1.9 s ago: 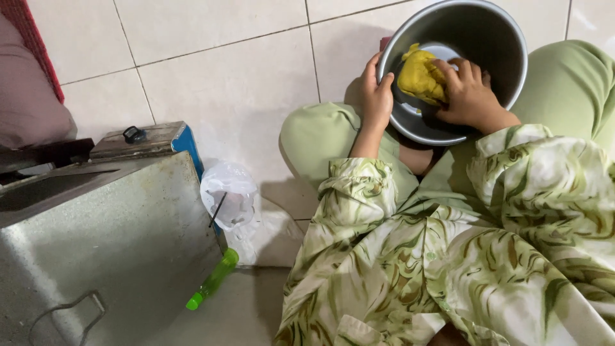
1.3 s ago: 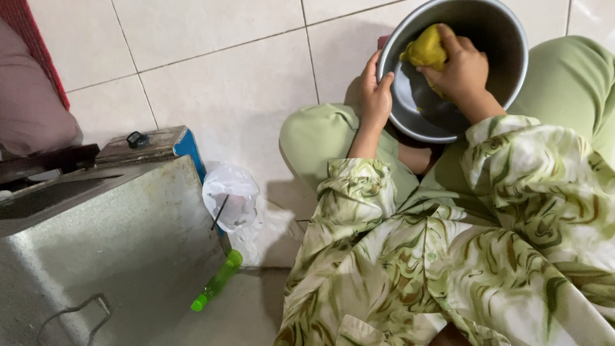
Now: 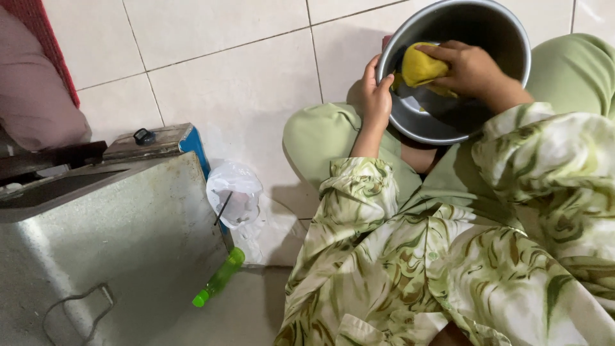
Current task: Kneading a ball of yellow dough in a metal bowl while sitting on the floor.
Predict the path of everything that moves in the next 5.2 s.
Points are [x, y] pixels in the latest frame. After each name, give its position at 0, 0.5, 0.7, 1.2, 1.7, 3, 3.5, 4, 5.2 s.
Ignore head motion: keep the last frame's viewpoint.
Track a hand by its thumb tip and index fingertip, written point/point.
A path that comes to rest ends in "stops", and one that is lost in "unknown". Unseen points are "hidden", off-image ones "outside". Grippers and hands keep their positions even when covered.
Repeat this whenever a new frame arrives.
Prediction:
yellow dough: [427, 67] [433, 84] [424, 72] [436, 91] [436, 82] [416, 72] [430, 87] [432, 75] [433, 84]
left hand: [390, 80]/[384, 57] [390, 77]/[384, 56] [390, 72]/[385, 55] [390, 71]/[386, 52] [394, 73]/[387, 55] [388, 70]/[382, 50] [392, 68]/[389, 50] [395, 70]/[391, 52] [389, 73]/[383, 53]
right hand: [434, 87]/[420, 49] [426, 97]/[401, 68] [438, 87]/[422, 54] [419, 120]/[402, 86] [411, 98]/[404, 58] [436, 98]/[422, 45] [418, 111]/[403, 79] [426, 87]/[414, 46] [411, 84]/[402, 67]

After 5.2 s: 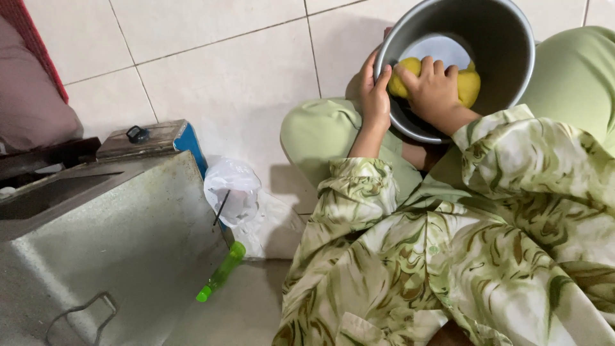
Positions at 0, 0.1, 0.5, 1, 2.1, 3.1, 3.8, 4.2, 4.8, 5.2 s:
yellow dough: [435, 82] [433, 79] [441, 56] [457, 64] [432, 70] [436, 75] [439, 75] [443, 69] [439, 46] [444, 64]
left hand: [389, 70]/[382, 49] [390, 71]/[382, 49] [388, 70]/[383, 48] [389, 70]/[381, 48] [383, 67]/[376, 47] [382, 74]/[373, 54] [390, 77]/[374, 57] [417, 108]/[433, 50] [412, 75]/[428, 34] [421, 89]/[443, 45]
right hand: [412, 81]/[402, 63] [412, 86]/[403, 54] [429, 59]/[447, 14] [468, 88]/[493, 27] [458, 109]/[445, 40] [396, 91]/[393, 53] [409, 98]/[395, 72] [567, 8]/outside outside outside

